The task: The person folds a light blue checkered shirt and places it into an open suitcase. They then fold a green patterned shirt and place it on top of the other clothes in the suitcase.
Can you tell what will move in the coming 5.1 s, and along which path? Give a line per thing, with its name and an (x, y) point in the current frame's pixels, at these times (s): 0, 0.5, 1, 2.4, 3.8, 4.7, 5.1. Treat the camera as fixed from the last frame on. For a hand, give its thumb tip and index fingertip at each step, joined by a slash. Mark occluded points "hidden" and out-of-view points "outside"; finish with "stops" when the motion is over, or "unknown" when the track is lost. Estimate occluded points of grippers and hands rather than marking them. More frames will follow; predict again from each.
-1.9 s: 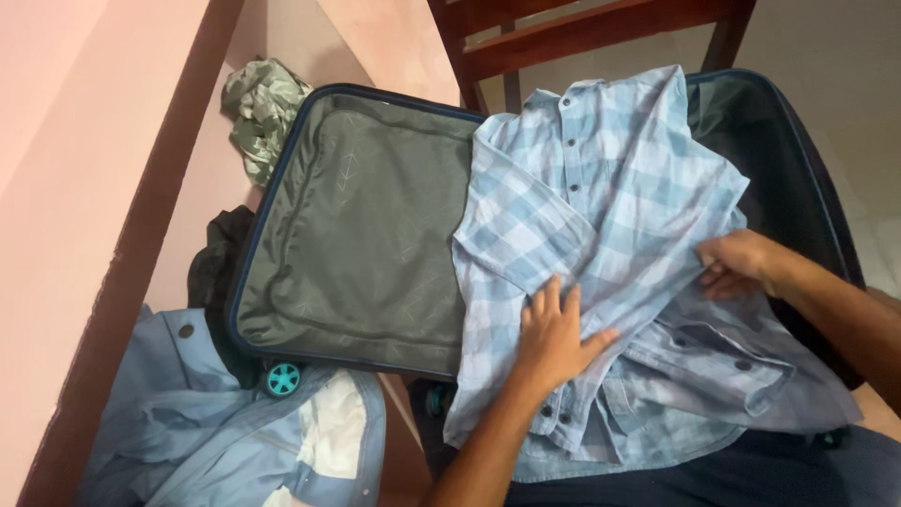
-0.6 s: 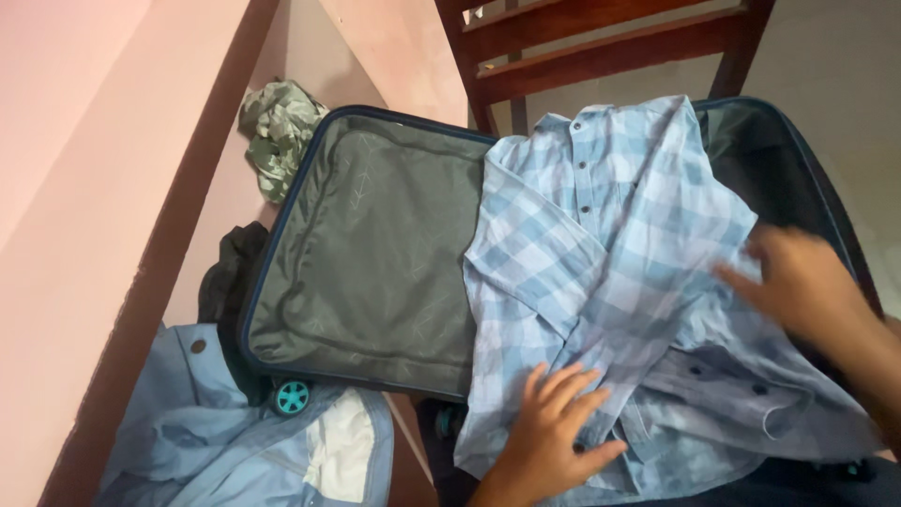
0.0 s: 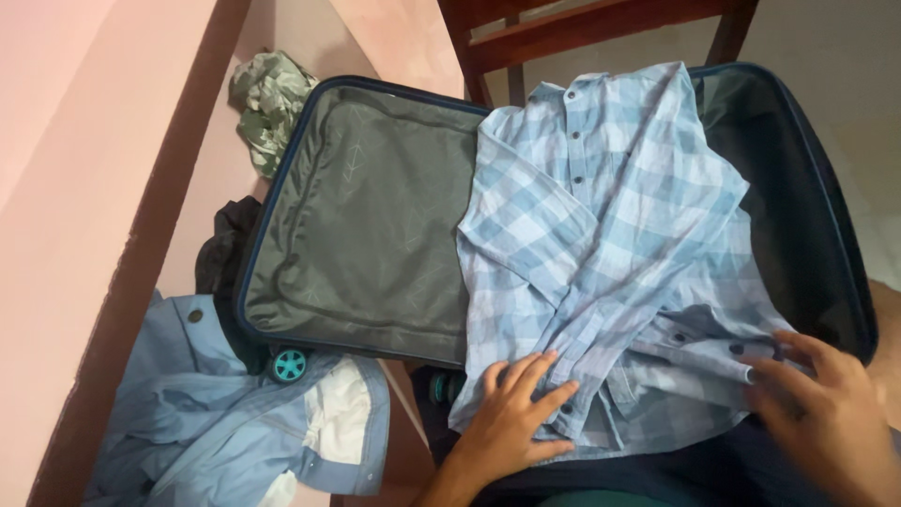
left hand: (571, 452)/(573, 387) (572, 449)/(573, 394) (576, 418)/(573, 387) (568, 428)/(570, 401) (604, 428)/(601, 357) (537, 398)/(519, 411) (480, 399)/(447, 378)
right hand: (750, 393)/(753, 363) (768, 435)/(764, 414) (776, 372)/(844, 375) (806, 438)/(796, 427) (709, 424)/(723, 367) (733, 427)/(745, 418) (672, 398)/(685, 412)

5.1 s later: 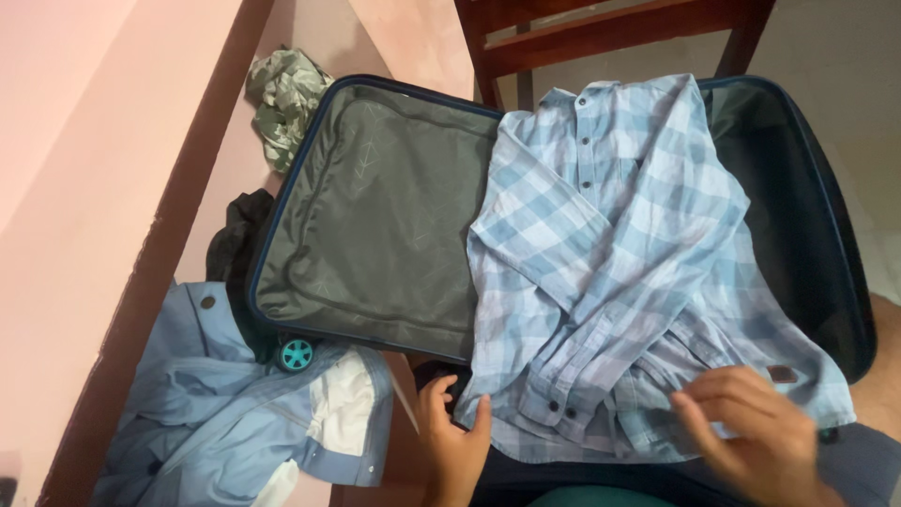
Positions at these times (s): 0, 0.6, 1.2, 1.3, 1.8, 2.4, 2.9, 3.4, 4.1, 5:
light blue checkered shirt: (626, 275) (627, 272) (629, 277) (627, 277) (624, 279) (632, 276) (643, 270) (659, 277) (662, 283) (657, 286)
left hand: (485, 397)/(453, 374) (502, 259)/(469, 246) (503, 209)/(482, 218) (501, 212)/(480, 220) (491, 208)/(479, 209) (496, 218)/(475, 220) (519, 175)/(513, 173) (589, 179)/(569, 157) (601, 159)/(603, 153) (630, 370)/(566, 315)
right hand: (676, 400)/(689, 414) (503, 429)/(505, 382) (472, 427)/(478, 414) (466, 429)/(480, 409) (492, 418)/(477, 403) (532, 409)/(530, 391) (556, 412)/(534, 386) (567, 392)/(601, 351) (613, 386)/(599, 381) (704, 380)/(717, 351)

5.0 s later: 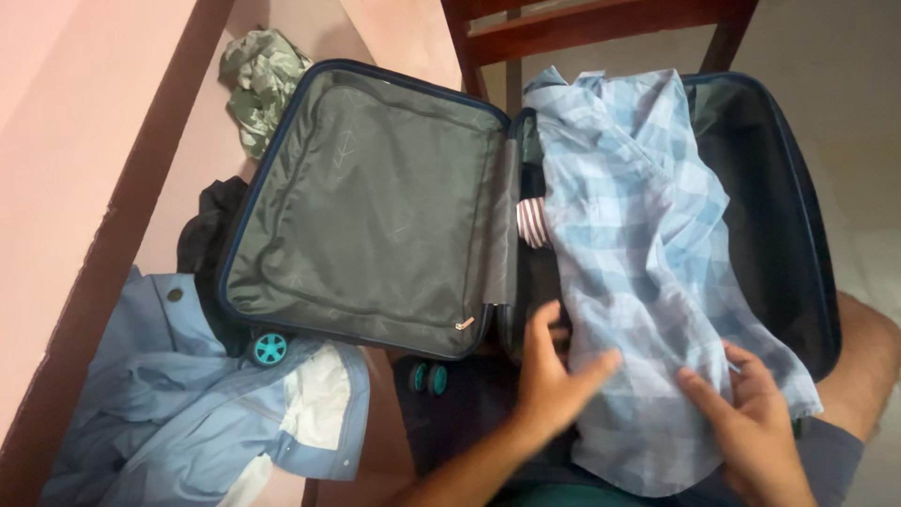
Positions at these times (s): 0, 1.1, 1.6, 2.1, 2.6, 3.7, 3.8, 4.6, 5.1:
light blue checkered shirt: (645, 279) (663, 280) (653, 274) (642, 283) (641, 274) (652, 265) (651, 265) (662, 256) (654, 259)
left hand: (615, 362)/(554, 306) (621, 291)/(586, 280) (650, 346)/(612, 306) (643, 380)/(603, 336) (647, 412)/(585, 327) (629, 415)/(583, 346) (634, 370)/(594, 313) (688, 406)/(694, 364) (699, 414)/(715, 372)
right hand: (687, 374)/(701, 346) (696, 265)/(725, 231) (545, 142)/(574, 88) (562, 136)/(564, 113) (615, 79)/(623, 83) (663, 82)/(685, 60) (646, 79)/(678, 56) (612, 78)/(668, 43) (585, 121)/(626, 74)

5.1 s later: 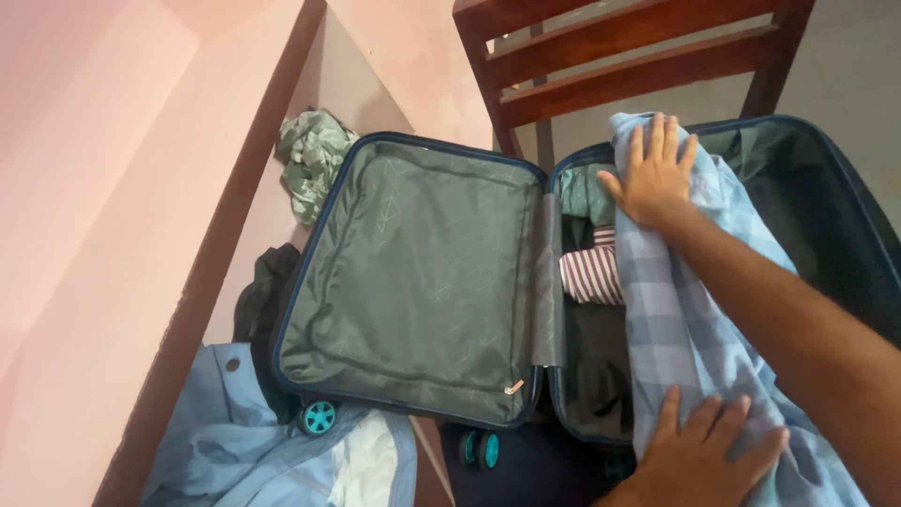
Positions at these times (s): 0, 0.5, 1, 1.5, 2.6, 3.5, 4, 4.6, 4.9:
light blue checkered shirt: (690, 310) (692, 304) (685, 303) (673, 301) (695, 341) (691, 344) (690, 340) (686, 330) (686, 325)
left hand: (766, 482)/(777, 434) (621, 179)/(590, 174) (635, 187)/(607, 194) (604, 160)/(591, 158) (665, 501)/(721, 506) outside outside/(675, 506) (629, 418)/(633, 422) (626, 430)/(630, 430)
right hand: (601, 174)/(636, 126) (664, 158)/(713, 141) (641, 171)/(705, 153) (648, 135)/(676, 120) (746, 434)/(721, 395) (742, 496)/(712, 456) outside/(749, 493) (791, 505)/(804, 436) outside/(817, 472)

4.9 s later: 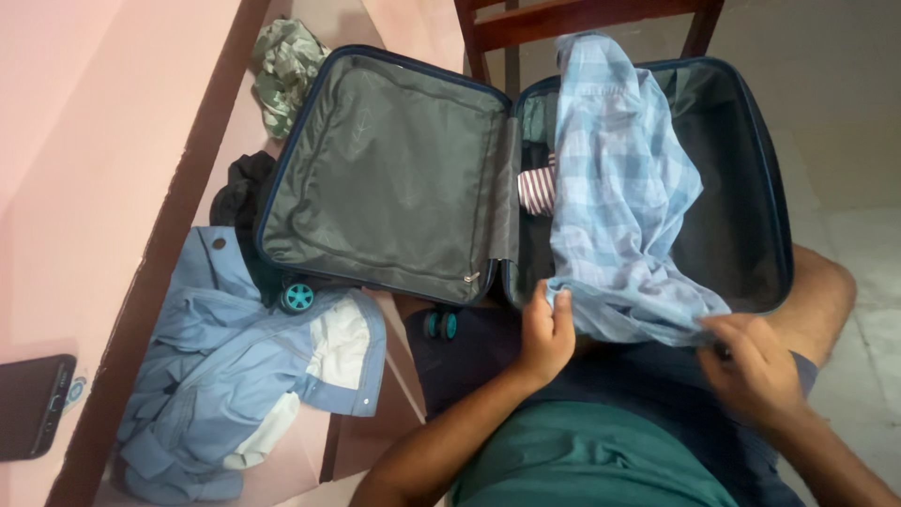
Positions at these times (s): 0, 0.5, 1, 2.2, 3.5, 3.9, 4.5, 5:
light blue checkered shirt: (622, 208) (622, 209) (623, 204) (619, 190) (622, 163) (623, 150) (615, 143) (619, 133)
left hand: (567, 291)/(570, 294) (589, 313)/(585, 301) (587, 290)/(578, 277) (614, 308)/(606, 266) (582, 251)/(594, 223) (581, 242)/(586, 198) (584, 239)/(579, 183) (586, 206)/(555, 148)
right hand: (698, 342)/(699, 312) (726, 356)/(714, 336) (723, 338)/(717, 298) (626, 272)/(618, 253) (612, 245)/(624, 208) (618, 232)/(600, 189) (615, 186)/(623, 169) (599, 194)/(589, 150)

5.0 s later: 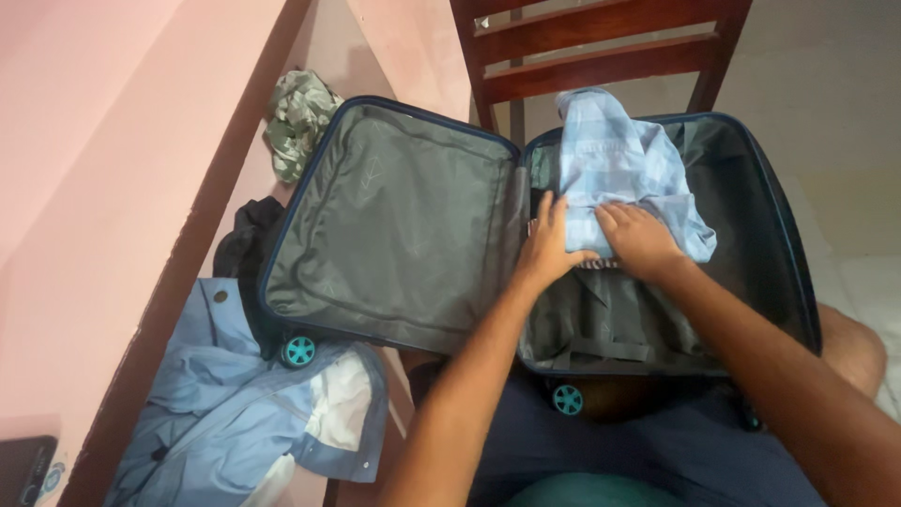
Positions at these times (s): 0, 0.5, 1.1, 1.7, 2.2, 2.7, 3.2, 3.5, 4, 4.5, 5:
light blue checkered shirt: (624, 187) (609, 164) (607, 199) (621, 218) (614, 229) (612, 229) (613, 231) (616, 233) (611, 227) (612, 216) (610, 198)
left hand: (592, 258)/(561, 200) (599, 280)/(557, 233) (610, 301)/(605, 247) (581, 285)/(582, 258) (570, 301)/(578, 269) (569, 305)/(576, 277) (568, 302)/(569, 260) (576, 283)/(575, 256) (572, 273)/(570, 251) (578, 257)/(582, 229) (579, 236)/(558, 180)
right hand: (605, 246)/(595, 203) (609, 220)/(610, 166) (611, 258)/(586, 216) (594, 278)/(584, 250) (626, 223)/(640, 205) (629, 317)/(603, 273) (618, 299)/(624, 273) (617, 288)/(624, 260) (612, 278)/(602, 254) (608, 263)/(605, 231) (591, 243)/(591, 204)

